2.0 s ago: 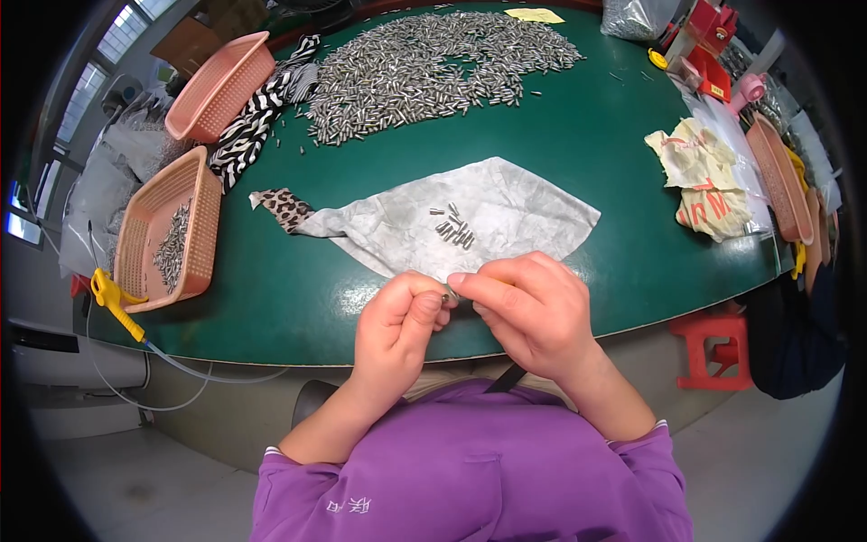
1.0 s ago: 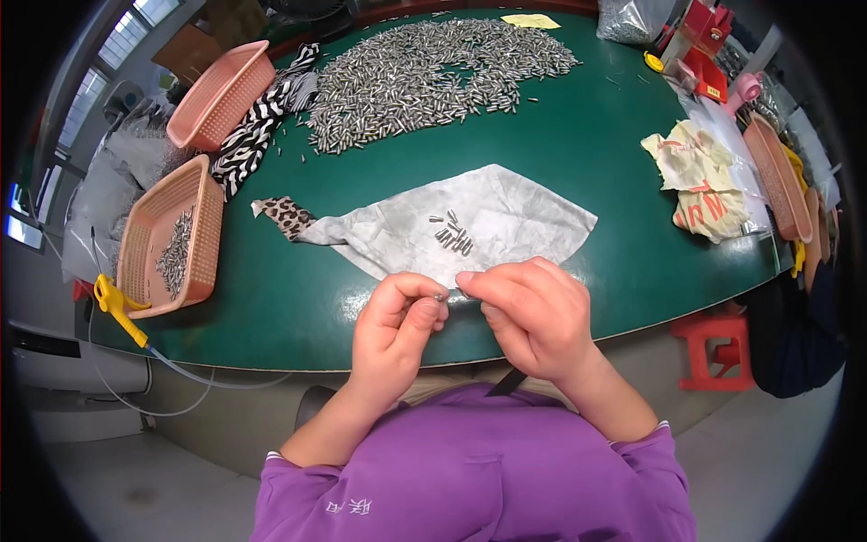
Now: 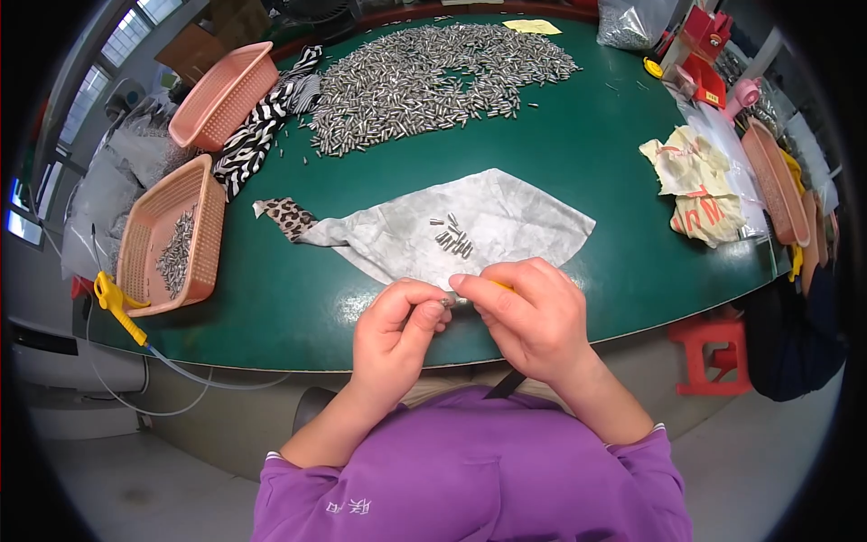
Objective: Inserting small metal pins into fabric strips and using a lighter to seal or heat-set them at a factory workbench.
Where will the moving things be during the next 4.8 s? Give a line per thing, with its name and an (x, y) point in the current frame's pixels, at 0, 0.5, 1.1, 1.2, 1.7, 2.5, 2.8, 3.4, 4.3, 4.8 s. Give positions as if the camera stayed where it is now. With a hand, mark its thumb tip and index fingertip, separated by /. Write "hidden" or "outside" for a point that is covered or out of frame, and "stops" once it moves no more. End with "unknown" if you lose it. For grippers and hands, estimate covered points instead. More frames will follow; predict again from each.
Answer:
yellow utility knife: (512, 291) (509, 301) (513, 318) (514, 312) (509, 316) (517, 302) (519, 302) (513, 304) (517, 301) (519, 300)
small metal pin: (446, 302) (443, 303) (442, 303) (443, 302) (444, 301) hidden hidden (160, 209) hidden hidden
small metal pin: (436, 222) (436, 222) (436, 222) (436, 222) (436, 222) (436, 222) (436, 222) (436, 222) (430, 258) (426, 278)
left hand: (439, 303)/(444, 302) (432, 300)/(442, 305) (434, 305)/(442, 302) (434, 304)/(440, 300) (438, 308)/(435, 298) (355, 220)/(352, 213) (341, 204)/(352, 189) (157, 217)/(150, 227) (422, 226)/(425, 215) (417, 283)/(425, 267)
right hand: (486, 301)/(461, 279) (477, 314)/(454, 292) (475, 321)/(454, 290) (479, 319)/(446, 291) (488, 321)/(447, 286) (498, 303)/(473, 280) (499, 303)/(474, 281) (493, 305)/(469, 287) (477, 308)/(465, 291) (478, 305)/(470, 281)

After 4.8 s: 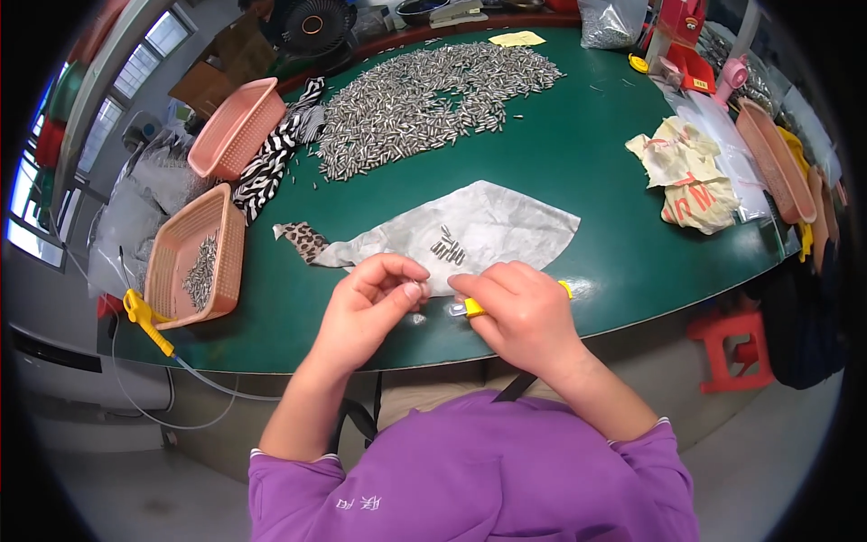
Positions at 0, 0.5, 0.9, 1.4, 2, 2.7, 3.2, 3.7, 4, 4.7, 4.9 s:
yellow utility knife: (509, 299) (497, 299) (494, 301) (497, 295) (493, 299) (493, 295) (490, 301) (491, 297) stops
small metal pin: (423, 285) (422, 303) (429, 306) (434, 308) (433, 304) (434, 304) (434, 308) (427, 303) (429, 303) stops
left hand: (414, 289)/(420, 274) (417, 307)/(417, 295) (423, 311)/(422, 299) (428, 311)/(430, 305) (426, 308)/(425, 301) (426, 310)/(427, 303) (429, 312)/(428, 303) (415, 302)/(430, 302) (418, 303)/(432, 304) (424, 304)/(435, 309) (427, 304)/(438, 311)
right hand: (472, 307)/(461, 284) (464, 314)/(443, 291) (462, 318)/(445, 298) (466, 310)/(442, 292) (463, 316)/(445, 296) (467, 310)/(443, 289) stops

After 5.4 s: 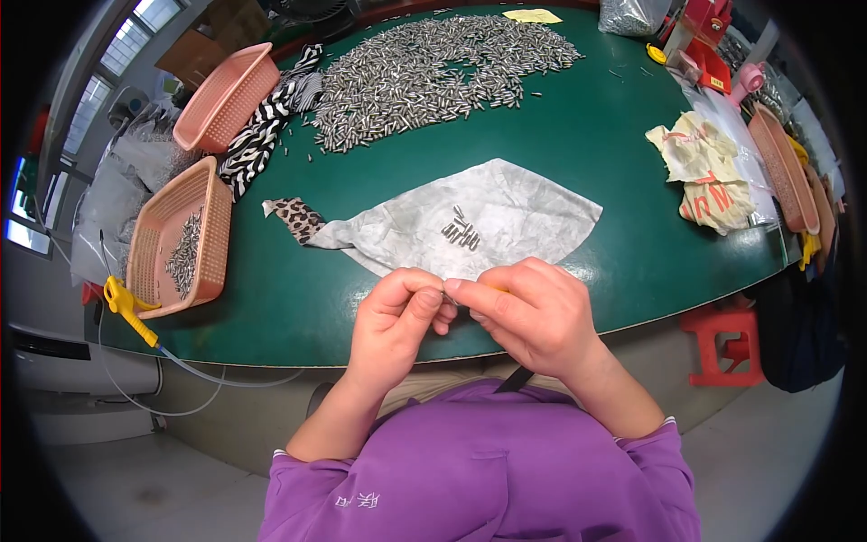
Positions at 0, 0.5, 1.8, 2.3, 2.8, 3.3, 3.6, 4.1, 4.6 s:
yellow utility knife: (512, 291) (516, 285) (515, 291) (520, 281) (513, 290) (524, 278) (522, 293) stops
right hand: (478, 307)/(459, 283) (482, 299)/(463, 277) (479, 306)/(460, 284) (487, 298)/(465, 271) (479, 305)/(460, 282) (487, 289)/(469, 265) (482, 303)/(489, 290) (482, 305)/(482, 292) (475, 300)/(478, 290)

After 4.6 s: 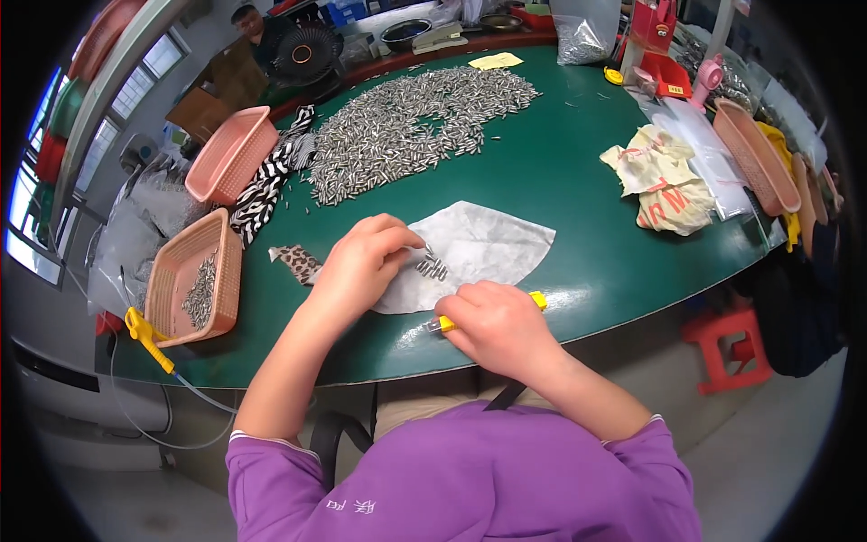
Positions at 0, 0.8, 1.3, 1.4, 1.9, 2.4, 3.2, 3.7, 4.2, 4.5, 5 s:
yellow utility knife: (488, 313) (487, 316) (479, 307) (466, 305) (449, 313) stops
small metal pin: (428, 247) (424, 293) (421, 325) (413, 322) (400, 319) stops
left hand: (404, 255)/(413, 241) (376, 292)/(379, 279) (414, 331)/(409, 317) (408, 324)/(404, 312) (393, 324)/(388, 313) (397, 326)/(387, 316) (397, 327)/(390, 321) (396, 326)/(385, 319) (402, 330)/(394, 323) (393, 324)/(385, 322) (397, 332)/(387, 324)
right hand: (449, 326)/(450, 316) (448, 328)/(447, 320) (448, 319)/(433, 287) (447, 308)/(419, 288) (430, 326)/(401, 308) (429, 329)/(401, 312) (431, 332)/(401, 313) (431, 331)/(400, 312) (430, 324)/(401, 304) (429, 334)/(401, 314) (427, 328)/(403, 311)

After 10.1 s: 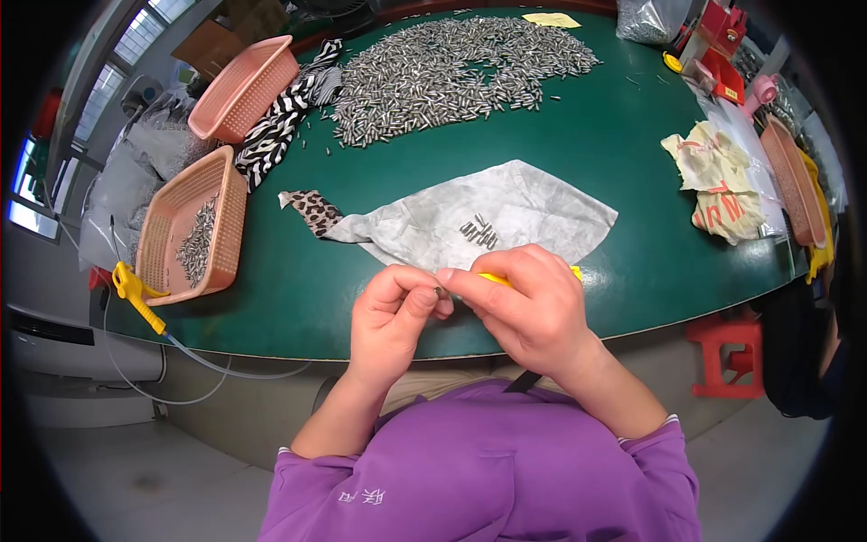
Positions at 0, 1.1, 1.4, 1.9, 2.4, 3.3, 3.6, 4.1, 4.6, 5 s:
yellow utility knife: (512, 282) (506, 288) (504, 288) (506, 286) (501, 288) (502, 289) (516, 276) (509, 294) stops
left hand: (429, 292)/(437, 292) (422, 293)/(429, 290) (426, 293)/(431, 290) (416, 287)/(434, 300) (417, 285)/(432, 300) (416, 286)/(432, 299) (427, 290)/(442, 310) (376, 273)/(384, 275) (238, 225)/(244, 228) (452, 231)/(454, 220)
right hand: (476, 292)/(451, 272) (471, 301)/(450, 280) (471, 303)/(447, 282) (473, 301)/(451, 279) (467, 308)/(445, 285) (466, 305)/(444, 285) (478, 294)/(452, 270) (477, 303)/(473, 293) (469, 313)/(473, 301) (457, 314)/(469, 301)

